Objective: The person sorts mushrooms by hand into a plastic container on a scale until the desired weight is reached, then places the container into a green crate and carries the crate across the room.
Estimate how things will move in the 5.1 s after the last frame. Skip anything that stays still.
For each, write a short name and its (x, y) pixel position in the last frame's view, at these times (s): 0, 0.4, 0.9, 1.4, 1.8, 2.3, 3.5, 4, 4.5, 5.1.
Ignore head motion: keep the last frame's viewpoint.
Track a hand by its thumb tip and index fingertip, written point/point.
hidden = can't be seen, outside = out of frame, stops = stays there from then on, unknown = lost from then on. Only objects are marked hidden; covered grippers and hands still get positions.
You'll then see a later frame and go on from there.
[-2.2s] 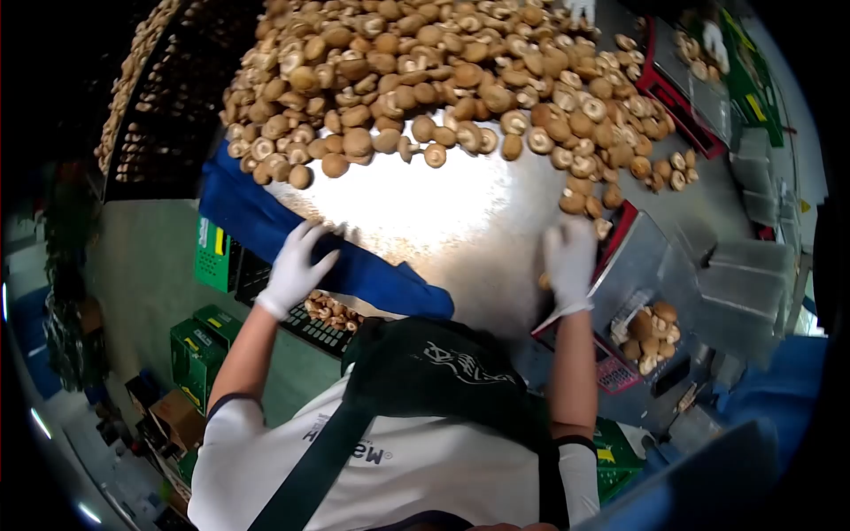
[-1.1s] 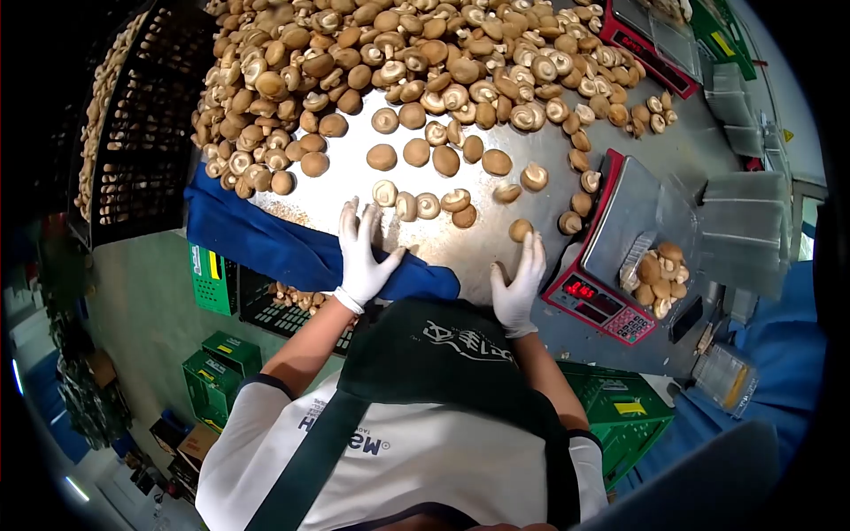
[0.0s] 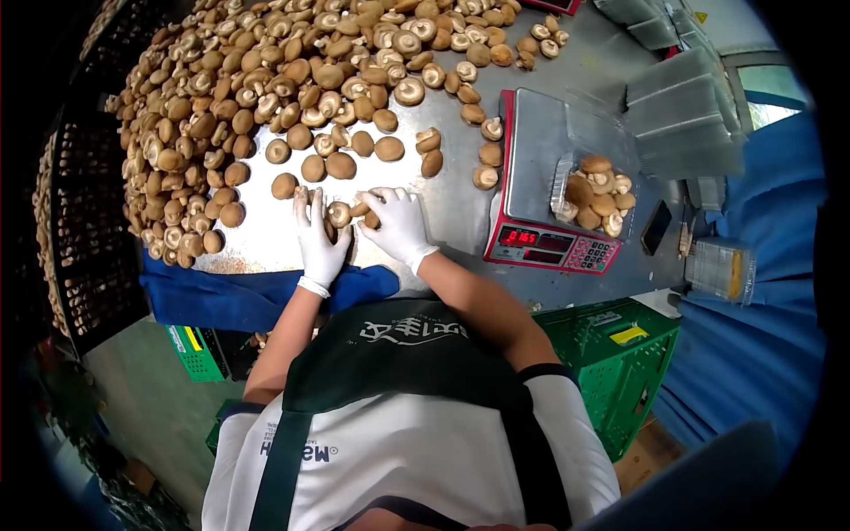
clear plastic clamshell container: (594, 192) (594, 192) (594, 192) (594, 192) (594, 192) (593, 188) (579, 191) (638, 390) (603, 365) hidden
brown mushroom: (372, 219) (393, 222) (655, 196) hidden hidden hidden hidden hidden hidden hidden
brown mushroom: hidden (343, 217) (369, 239) (456, 240) (412, 257) (533, 134) hidden hidden hidden hidden
left hand: (345, 225)/(320, 190) (359, 236)/(344, 202) (382, 234)/(371, 199) (413, 229)/(438, 223) (400, 240)/(414, 234) (538, 153)/(523, 120) (578, 243)/(574, 236) (610, 322)/(623, 314) (512, 246)/(514, 229) (442, 258)/(440, 242)
right hand: (362, 224)/(359, 195) (384, 228)/(386, 188) (654, 183)/(657, 174) (481, 262)/(487, 223) (489, 309)/(485, 283) (628, 220)/(652, 191) (632, 259)/(640, 245) (643, 400)/(645, 415) (599, 355)/(619, 352) (743, 177)/(752, 170)

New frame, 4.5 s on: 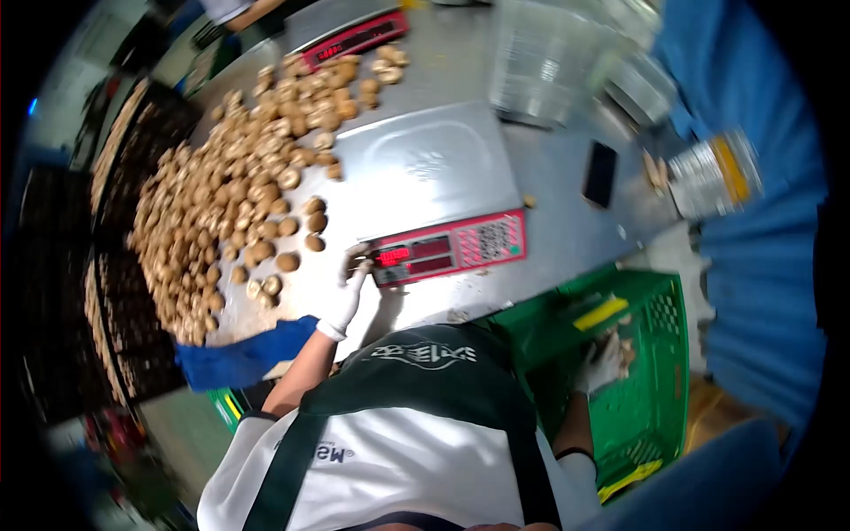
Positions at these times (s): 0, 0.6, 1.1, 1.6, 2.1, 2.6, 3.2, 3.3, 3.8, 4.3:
left hand: (367, 263)/(368, 248) (320, 292)/(318, 281) (265, 326)/(259, 318) (167, 285)/(154, 289) (237, 270)/(227, 258) (217, 331)/(198, 330) (264, 302)/(249, 287) (242, 310)/(221, 302) (242, 276)/(220, 276) (229, 283)/(217, 271)
right hand: (593, 344)/(616, 332) (612, 36)/(624, 20) (497, 72)/(501, 57) (440, 242)/(446, 207) (267, 261)/(253, 249) (225, 234)/(214, 219) (321, 272)/(323, 235) (329, 274)/(335, 235) (253, 228)/(253, 205) (312, 283)/(304, 261)

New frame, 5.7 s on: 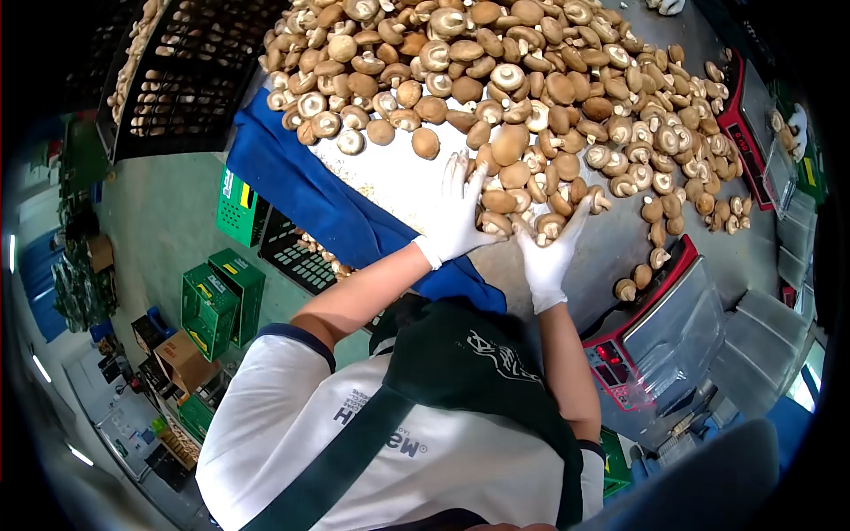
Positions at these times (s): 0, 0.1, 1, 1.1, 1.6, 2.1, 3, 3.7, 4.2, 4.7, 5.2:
handful of mushrooms: hidden hidden hidden hidden hidden hidden hidden (527, 205) (524, 179) (525, 196) (527, 186)
left hand: (501, 234)/(482, 162) (511, 222)/(479, 144) (277, 219)/(280, 209) (364, 221)/(324, 189) (479, 207)/(463, 177) (492, 204)/(482, 187) (456, 223)/(447, 197) (493, 243)/(447, 179) (518, 193)/(470, 132) (520, 226)/(509, 161) (530, 223)/(476, 146)
right hand: (516, 224)/(584, 197) (524, 199)/(593, 177) (573, 253)/(609, 239) (573, 259)/(612, 247) (553, 214)/(587, 193) (554, 231)/(585, 212) (553, 260)/(582, 240) (522, 263)/(575, 238) (543, 179)/(578, 149) (544, 193)/(562, 162) (534, 200)/(581, 185)

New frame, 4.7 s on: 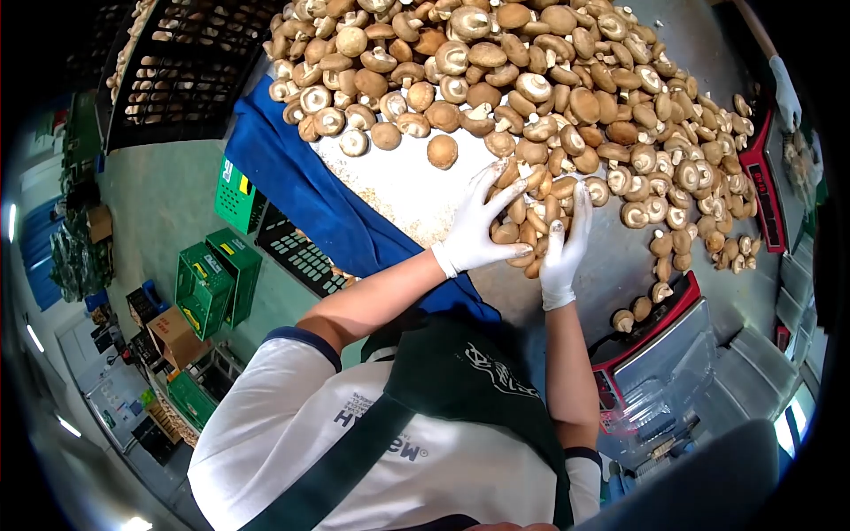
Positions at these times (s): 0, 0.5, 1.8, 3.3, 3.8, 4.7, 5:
handful of mushrooms: (534, 219) (537, 209) (617, 327) (667, 412) (667, 402) (658, 401) (658, 401)
brown mushroom: hidden hidden hidden (699, 433) (700, 417) (709, 406) (730, 346)
brown mushroom: hidden hidden hidden hidden hidden (626, 443) (583, 405)
left hand: (525, 251)/(521, 182) (536, 248)/(488, 162) (608, 364)/(629, 294) (687, 440)/(698, 409) (697, 414)/(706, 392) (649, 442)/(654, 428) (611, 395)/(619, 384)
right hand: (555, 220)/(577, 188) (542, 227)/(594, 214) (641, 362)/(669, 335) (643, 433)/(651, 432) (647, 413)/(647, 409) (630, 448)/(637, 446) (727, 364)/(743, 349)

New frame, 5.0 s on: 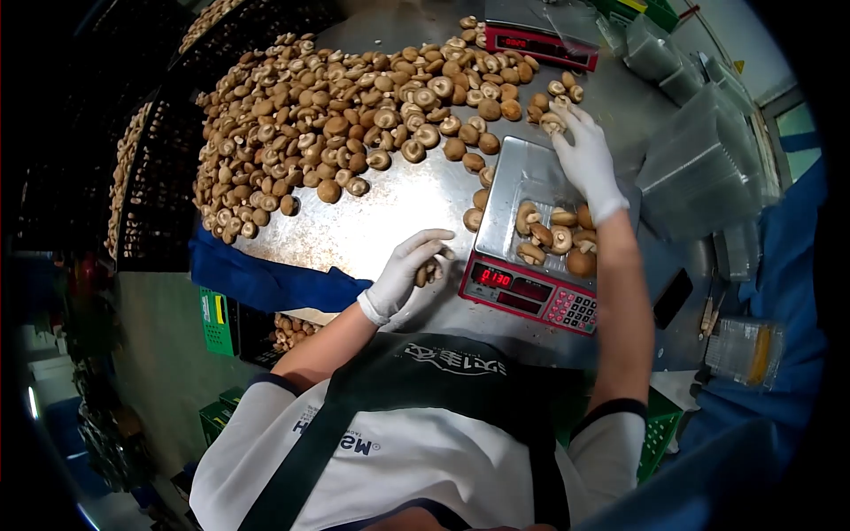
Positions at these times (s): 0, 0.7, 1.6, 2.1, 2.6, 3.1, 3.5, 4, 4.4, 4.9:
brown mushroom: (425, 272) (262, 354) hidden hidden hidden hidden hidden hidden hidden hidden
handful of mushrooms: hidden hidden (343, 176) (344, 199) (439, 223) (538, 234) (536, 237) hidden hidden hidden
left hand: (436, 243)/(451, 237) (251, 332)/(240, 330) (339, 186)/(316, 159) (339, 217)/(333, 182) (427, 256)/(442, 185) (540, 260)/(556, 186) (468, 244)/(460, 191) (528, 267)/(541, 218) (547, 230)/(547, 171) (513, 196)/(507, 152)
right hand: (557, 135)/(556, 112) (594, 220)/(589, 203) (340, 191)/(345, 157) (344, 211)/(346, 171) (438, 251)/(452, 184) (568, 269)/(606, 223) (621, 285)/(637, 258) (608, 269)/(624, 244) (567, 240)/(592, 208) (566, 231)/(577, 190)

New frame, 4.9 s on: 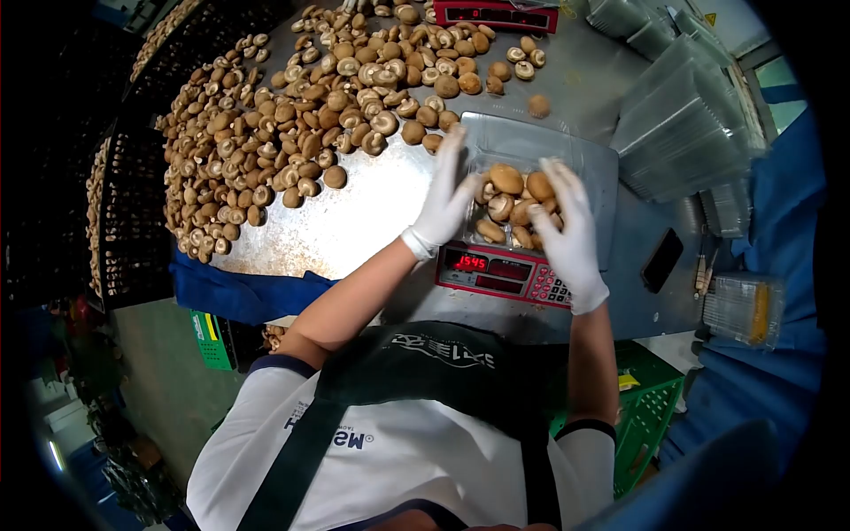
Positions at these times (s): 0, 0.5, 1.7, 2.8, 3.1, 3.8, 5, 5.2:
clear plastic clamshell container: (515, 203) (524, 208) (524, 202) (644, 432) (584, 459) hidden hidden hidden
left hand: (474, 176)/(463, 130) (415, 111)/(425, 111) (466, 235)/(465, 234) (570, 378)/(598, 346) (558, 342)/(583, 316) (427, 304)/(422, 273) (250, 198)/(228, 191) (294, 197)/(267, 177)
right hand: (536, 208)/(543, 162) (626, 274)/(636, 256) (573, 249)/(576, 227) (641, 458)/(644, 446) (587, 474)/(581, 468) (723, 322)/(742, 311) (556, 269)/(561, 254) (440, 219)/(452, 181)

